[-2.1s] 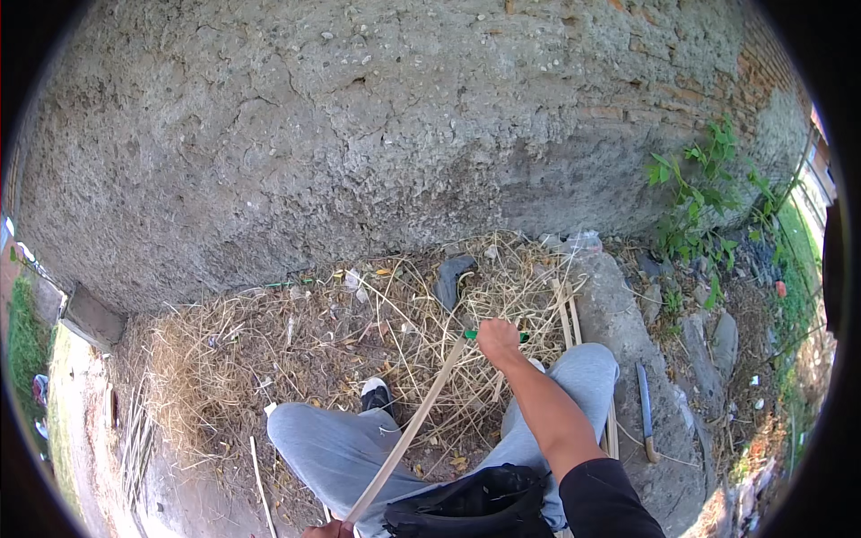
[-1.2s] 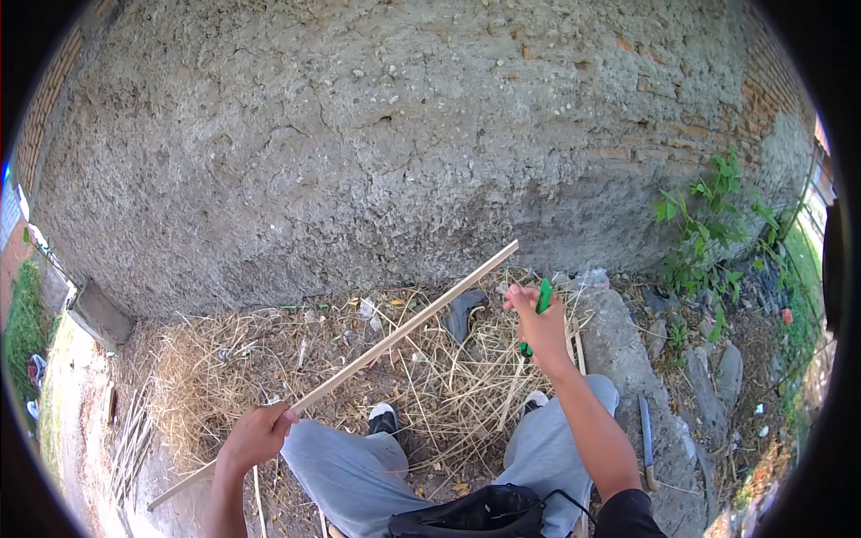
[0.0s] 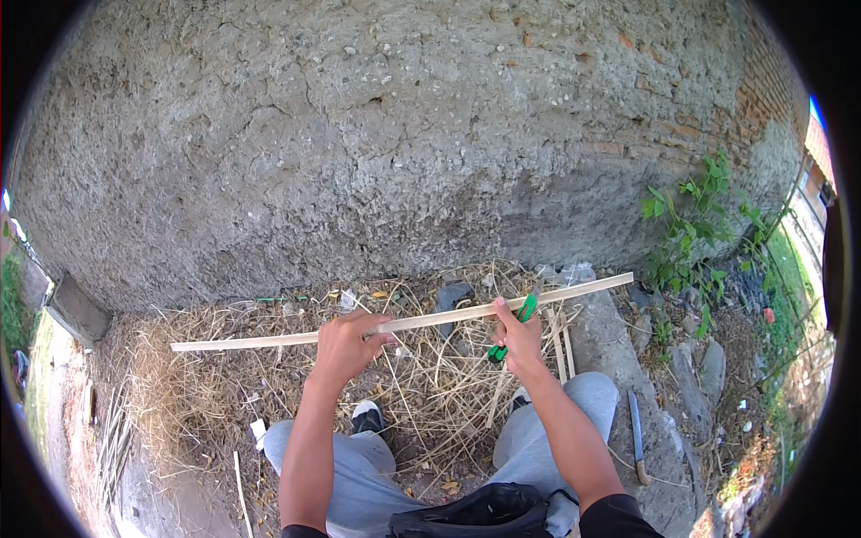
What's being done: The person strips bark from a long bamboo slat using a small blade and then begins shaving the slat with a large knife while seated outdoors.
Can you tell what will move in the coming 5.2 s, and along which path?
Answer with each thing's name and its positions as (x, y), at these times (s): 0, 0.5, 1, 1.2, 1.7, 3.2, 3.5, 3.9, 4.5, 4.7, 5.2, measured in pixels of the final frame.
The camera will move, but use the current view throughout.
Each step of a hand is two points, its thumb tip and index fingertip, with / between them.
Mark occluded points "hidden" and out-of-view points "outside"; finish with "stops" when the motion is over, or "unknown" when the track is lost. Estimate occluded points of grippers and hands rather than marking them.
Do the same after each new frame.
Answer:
long bamboo slat: (401, 324) (399, 317) (401, 314) (403, 312) (384, 318) (441, 255) (587, 246) (566, 266) (562, 246) (564, 244) (561, 252)
green utility knife: (515, 327) (542, 313) (549, 317) (542, 322) (524, 323) (448, 364) (516, 328) (534, 319) (525, 317) stops
left hand: (392, 340)/(388, 321) (322, 436)/(318, 423) (291, 484)/(292, 477) (291, 474)/(286, 466) (432, 342)/(426, 321) (418, 333)/(417, 322) (433, 359)/(416, 328) (421, 357)/(412, 349) (419, 354)/(428, 364) (426, 357)/(430, 377) (425, 357)/(425, 376)
right hand: (499, 301)/(499, 313) (536, 286)/(530, 297) (544, 288)/(537, 298) (539, 291)/(531, 302) (521, 294)/(514, 306) (426, 369)/(434, 360) (487, 315)/(492, 320) (511, 300)/(512, 304) (510, 294)/(510, 288) (507, 297)/(508, 289) (498, 301)/(504, 293)

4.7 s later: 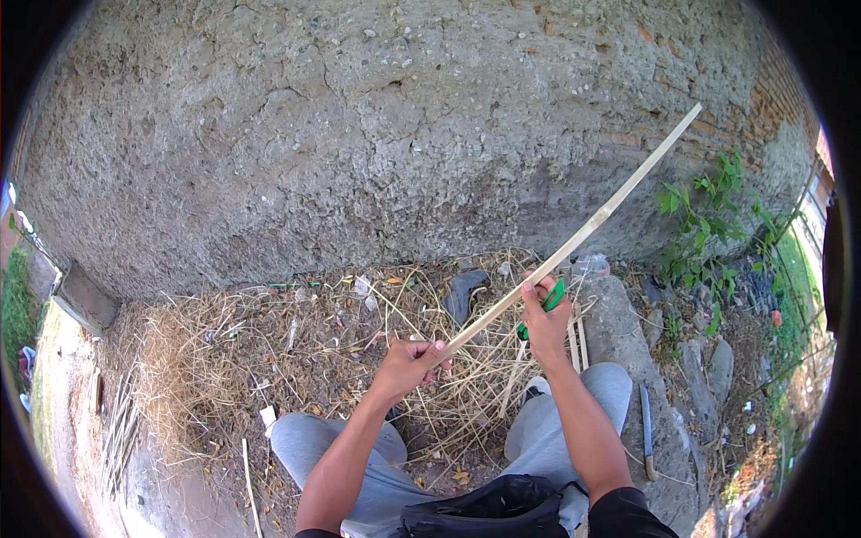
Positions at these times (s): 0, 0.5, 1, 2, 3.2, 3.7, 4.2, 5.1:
long bamboo slat: (585, 233) (583, 240) (578, 245) (471, 334) (453, 353) (461, 361) (466, 357) (487, 338)
green utility knife: (545, 308) (545, 308) (550, 300) (505, 334) (497, 344) (505, 340) (506, 343) (545, 327)
left hand: (444, 344)/(447, 365) (443, 344)/(442, 363) (452, 348)/(443, 344) (394, 397)/(379, 363) (441, 357)/(453, 375) (446, 352)/(463, 374) (437, 400)/(434, 390) (383, 425)/(365, 403)
right hand: (527, 285)/(528, 276) (519, 288)/(524, 281) (515, 291)/(521, 289) (486, 313)/(473, 316) (473, 333)/(470, 333) (478, 329)/(485, 332) (479, 327)/(487, 335) (532, 299)/(538, 307)

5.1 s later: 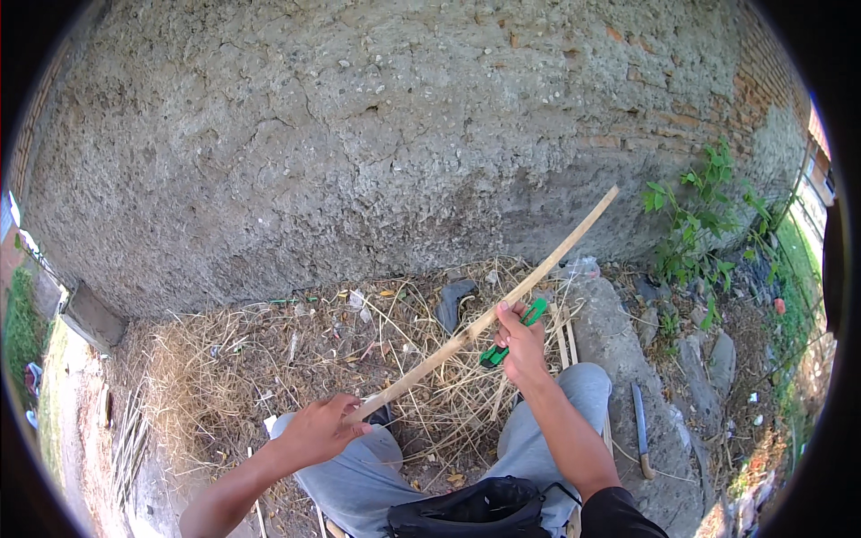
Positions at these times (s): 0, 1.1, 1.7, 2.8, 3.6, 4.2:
long bamboo slat: (457, 343) (455, 343) (446, 346) (435, 365) stops
green utility knife: (515, 331) (512, 325) (486, 339) (469, 365) (489, 345) (462, 376)
left hand: (364, 424)/(349, 404) (391, 396)/(394, 392) (450, 385)/(429, 400) (427, 403)/(422, 398) (424, 412)/(419, 408) (434, 401)/(429, 400)
right hand: (501, 306)/(508, 313) (495, 307)/(500, 311) (459, 337)/(460, 331) (460, 363)/(465, 366) (484, 345)/(487, 342) (454, 379)/(459, 378)

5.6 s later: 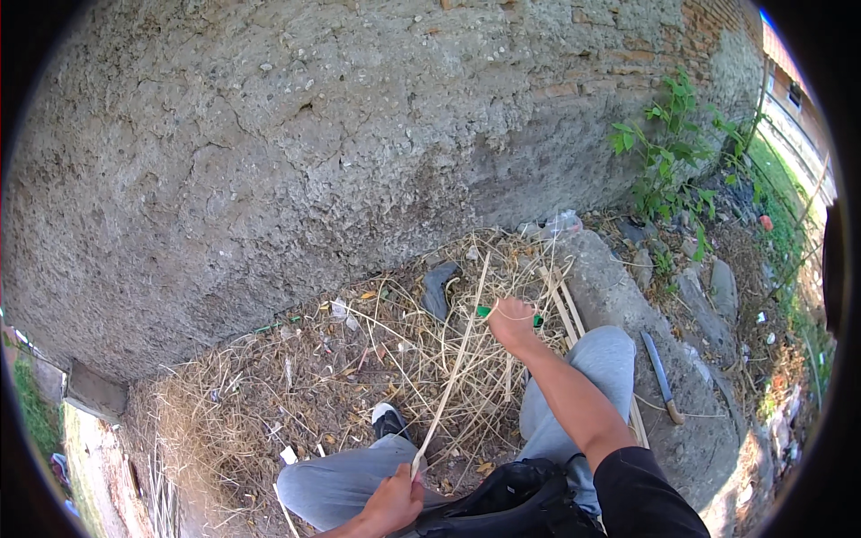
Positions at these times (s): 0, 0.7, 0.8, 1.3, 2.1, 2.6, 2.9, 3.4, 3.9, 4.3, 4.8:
long bamboo slat: (437, 417) (375, 427) (339, 398) (390, 312) (376, 324) (374, 327) (374, 325) (367, 324) (369, 331) (410, 337) (435, 341)
green utility knife: (506, 316) (496, 306) (480, 307) (453, 335) (440, 366) (438, 367) (439, 367) (440, 367) (461, 331) (454, 342) (451, 357)
left hand: (424, 490)/(418, 484) outside/(349, 536) (349, 501)/(347, 499) (415, 371)/(406, 366) (409, 378)/(400, 351) (409, 382)/(398, 354) (410, 382)/(399, 353) (404, 382)/(392, 352) (405, 374)/(393, 357) (433, 383)/(419, 390) (451, 386)/(434, 394)
right hand: (503, 312)/(504, 315) (483, 310)/(495, 298) (456, 314)/(480, 289) (446, 346)/(446, 322) (434, 378)/(435, 356) (433, 379)/(434, 357) (433, 379)/(435, 357) (433, 378)/(437, 356) (446, 342)/(457, 330) (454, 348)/(466, 345) (452, 359)/(465, 359)

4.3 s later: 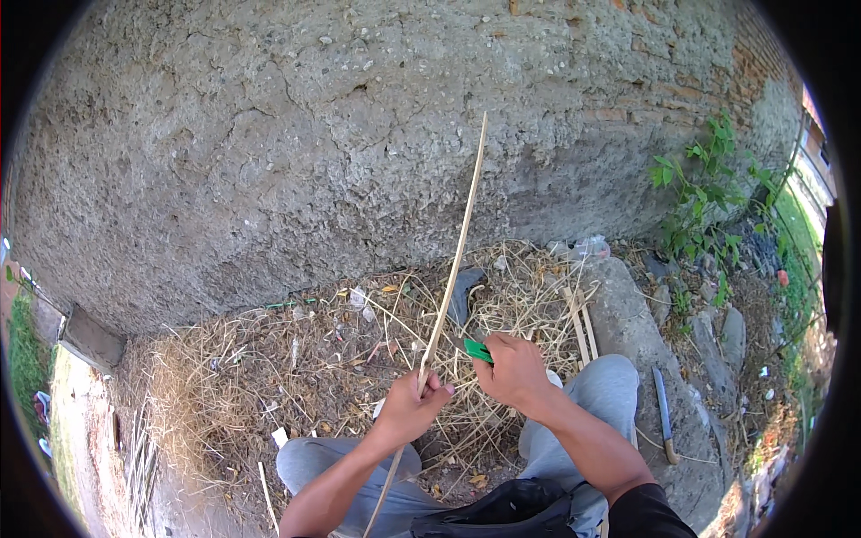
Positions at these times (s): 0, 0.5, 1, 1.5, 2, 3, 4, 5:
long bamboo slat: (435, 339) (458, 346) (453, 349) (454, 353) (459, 366) (458, 365) (429, 425) (424, 383)
green utility knife: (479, 351) (471, 365) (472, 366) (470, 371) (496, 333) (499, 347) (512, 324) (453, 398)
left hand: (451, 389)/(436, 395) (467, 395)/(448, 401) (456, 394)/(435, 392) (459, 397)/(444, 403) (457, 412)/(448, 414) (455, 405)/(445, 402) (399, 508)/(394, 498) (391, 455)/(396, 464)
right hand: (478, 357)/(490, 355) (472, 367)/(484, 369) (473, 372)/(483, 371) (468, 375)/(477, 374) (496, 341)/(500, 342) (491, 350)/(492, 351) (506, 322)/(511, 321) (455, 404)/(450, 393)

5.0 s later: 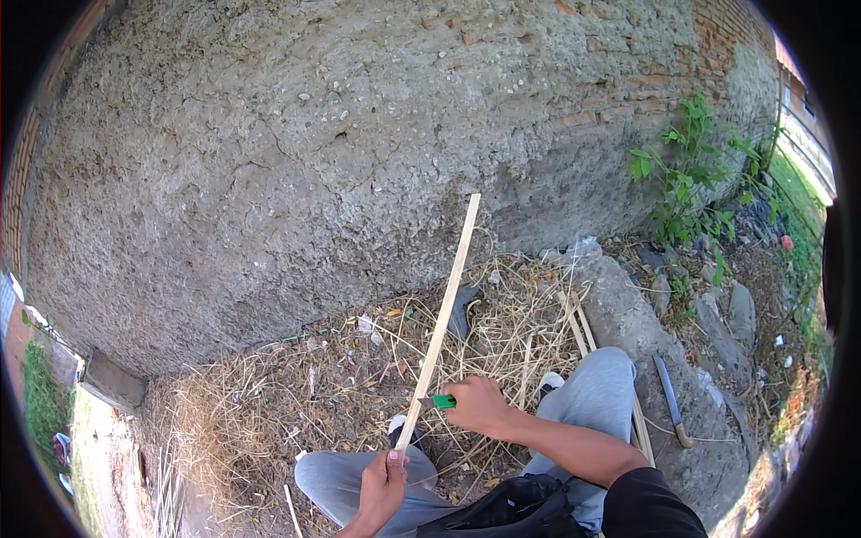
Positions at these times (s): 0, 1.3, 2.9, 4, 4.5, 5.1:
long bamboo slat: (421, 390) (428, 436) (387, 431) (394, 413) stops
green utility knife: (449, 402) (514, 317) (490, 341) (489, 325) (487, 322) (478, 325)
left hand: (396, 455)/(403, 466) (372, 527)/outside outside (362, 512)/(372, 533) (365, 513)/(376, 536) (363, 512)/(379, 532)
right hand: (452, 407)/(447, 398) (508, 327)/(517, 328) (465, 331)/(478, 338) (490, 324)/(478, 312) (487, 327)/(478, 296) (481, 340)/(466, 318)

